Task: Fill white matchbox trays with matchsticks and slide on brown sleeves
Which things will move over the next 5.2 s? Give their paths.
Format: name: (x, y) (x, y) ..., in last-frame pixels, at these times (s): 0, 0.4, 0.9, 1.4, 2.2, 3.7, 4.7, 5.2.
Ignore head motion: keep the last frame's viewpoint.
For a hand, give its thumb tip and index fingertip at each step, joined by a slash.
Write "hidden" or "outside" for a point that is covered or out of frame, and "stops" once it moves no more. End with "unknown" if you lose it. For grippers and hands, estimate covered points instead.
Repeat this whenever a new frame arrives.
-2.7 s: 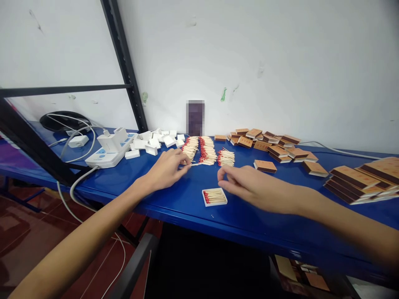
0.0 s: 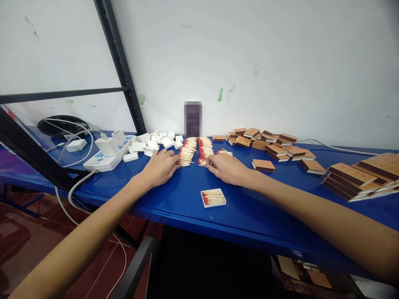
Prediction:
brown matchbox sleeve: (263, 165) (263, 165) (263, 165) (263, 165) (241, 203) (215, 204) (360, 164) (356, 164)
red-tipped matchstick: (204, 165) (209, 179) hidden hidden hidden hidden hidden hidden
left hand: (178, 165)/(177, 166) (181, 169)/(177, 172) (213, 190)/(211, 195) (215, 205)/(214, 188) (213, 207)/(213, 192) (216, 221)/(220, 189) (211, 208)/(215, 198) (211, 206)/(214, 199)
right hand: (209, 165)/(211, 169) (215, 180)/(220, 184) (235, 175)/(235, 179) (221, 183)/(223, 190) (242, 208)/(233, 192) (213, 213)/(211, 205) (340, 167)/(333, 161) (337, 168)/(322, 162)

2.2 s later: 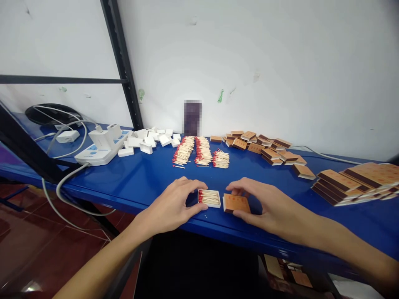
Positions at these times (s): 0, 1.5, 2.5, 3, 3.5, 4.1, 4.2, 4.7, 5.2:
brown matchbox sleeve: (236, 203) (211, 204) (346, 171) (343, 171) (344, 173) (347, 176) stops
white matchbox tray: hidden hidden hidden hidden hidden (144, 143) (147, 142) (193, 194) (191, 194)
brown matchbox sleeve: hidden hidden hidden hidden hidden hidden hidden (248, 173) (239, 173)
brown matchbox sleeve: hidden hidden hidden hidden hidden hidden hidden (248, 164) (258, 169)
left hand: (208, 206)/(209, 192) (210, 220)/(216, 188) (206, 207)/(210, 198) (206, 205)/(209, 199) (181, 175)/(179, 169) (147, 146)/(149, 141) (148, 145)/(149, 143) (199, 187)/(205, 188) (173, 135)/(175, 138)
right hand: (236, 208)/(228, 192) (208, 212)/(206, 204) (329, 173)/(323, 167) (326, 174)/(313, 168) (288, 160)/(279, 153) (267, 150)/(264, 145) (266, 149)/(263, 142) (257, 170)/(245, 169) (246, 179)/(237, 180)

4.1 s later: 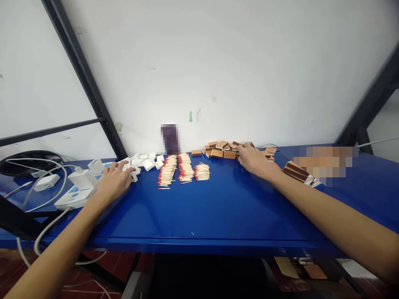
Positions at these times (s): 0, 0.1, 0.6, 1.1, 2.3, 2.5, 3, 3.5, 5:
white matchbox tray: (129, 173) (131, 172) (179, 216) (177, 216) (177, 216) (177, 216) (177, 216) (177, 216) (182, 210)
brown matchbox sleeve: hidden hidden (228, 181) (219, 183) (228, 175) stops
brown matchbox sleeve: hidden hidden (226, 173) (234, 177) (247, 179) stops
left hand: (132, 175)/(134, 170) (133, 174)/(134, 172) (183, 207)/(190, 206) (154, 161)/(157, 163) (161, 187)/(159, 186) (161, 190)/(159, 189) (161, 192)/(161, 191) (163, 192)/(164, 193) (162, 186)/(161, 189)
right hand: (241, 156)/(239, 151) (240, 156)/(237, 150) (234, 177)/(225, 177) (226, 188)/(220, 191) (206, 183)/(205, 187) (206, 184)/(205, 187) (206, 183)/(204, 182) (207, 183)/(208, 186) (192, 212)/(192, 203)

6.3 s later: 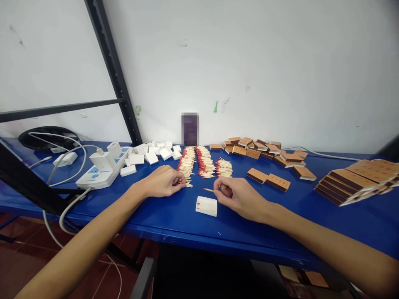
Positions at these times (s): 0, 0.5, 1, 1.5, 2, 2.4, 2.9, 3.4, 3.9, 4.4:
red-tipped matchstick: (188, 185) (189, 185) (206, 200) hidden hidden hidden hidden hidden hidden hidden
red-tipped matchstick: hidden (219, 187) (218, 190) (217, 192) (221, 181) (213, 197) hidden hidden hidden hidden
red-tipped matchstick: hidden hidden hidden (189, 183) (190, 184) (194, 184) (208, 197) hidden hidden hidden
left hand: (183, 185)/(183, 188) (184, 184)/(183, 187) (201, 200)/(199, 202) (184, 178)/(178, 177) (185, 183)/(184, 186) (189, 182)/(187, 186) (201, 197)/(199, 200) (204, 215)/(218, 198) (200, 201)/(207, 188) (184, 183)/(182, 183)
right hand: (216, 191)/(219, 194) (225, 184)/(223, 185) (220, 188)/(221, 192) (222, 190)/(219, 193) (226, 178)/(214, 172) (215, 194)/(218, 196) (222, 184)/(224, 191) (226, 183)/(222, 182) (224, 182)/(228, 188) (214, 190)/(215, 197)

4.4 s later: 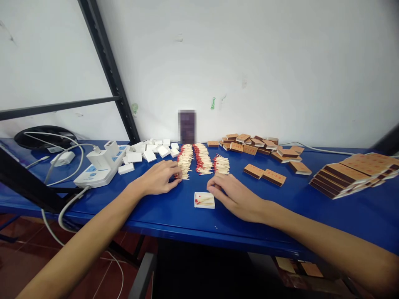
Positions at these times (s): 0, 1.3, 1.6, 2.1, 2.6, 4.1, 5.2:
red-tipped matchstick: hidden (184, 177) (204, 187) hidden hidden hidden hidden
red-tipped matchstick: hidden hidden hidden hidden hidden (187, 178) (200, 184)
left hand: (181, 180)/(179, 180) (181, 176)/(178, 179) (197, 187)/(195, 189) (193, 181)/(191, 182) (182, 178)/(180, 180) (184, 174)/(183, 178) (195, 185)/(192, 188)
right hand: (210, 186)/(211, 193) (214, 176)/(213, 177) (209, 174)/(210, 177) (211, 179)/(214, 182) (217, 176)/(219, 182) (224, 173)/(226, 177) (217, 171)/(216, 172)

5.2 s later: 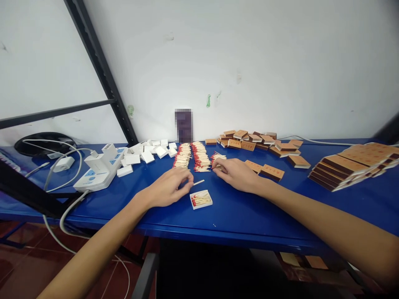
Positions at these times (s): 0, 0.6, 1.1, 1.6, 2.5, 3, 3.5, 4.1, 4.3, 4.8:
red-tipped matchstick: hidden (206, 176) (203, 187) hidden hidden hidden hidden hidden hidden hidden
left hand: (193, 184)/(190, 188) (179, 177)/(177, 180) (180, 176)/(178, 179) (199, 191)/(197, 193) (180, 175)/(178, 177) (179, 175)/(179, 177) (177, 173)/(175, 176) (179, 173)/(177, 176) (194, 185)/(193, 187) (197, 206)/(197, 189)
right hand: (215, 169)/(214, 170) (213, 170)/(214, 174) (207, 193)/(209, 195) (215, 185)/(202, 192) (212, 185)/(216, 188) (215, 193)/(213, 192) (216, 185)/(219, 189) (205, 207)/(206, 196) (206, 204)/(203, 192) (208, 192)/(208, 193)

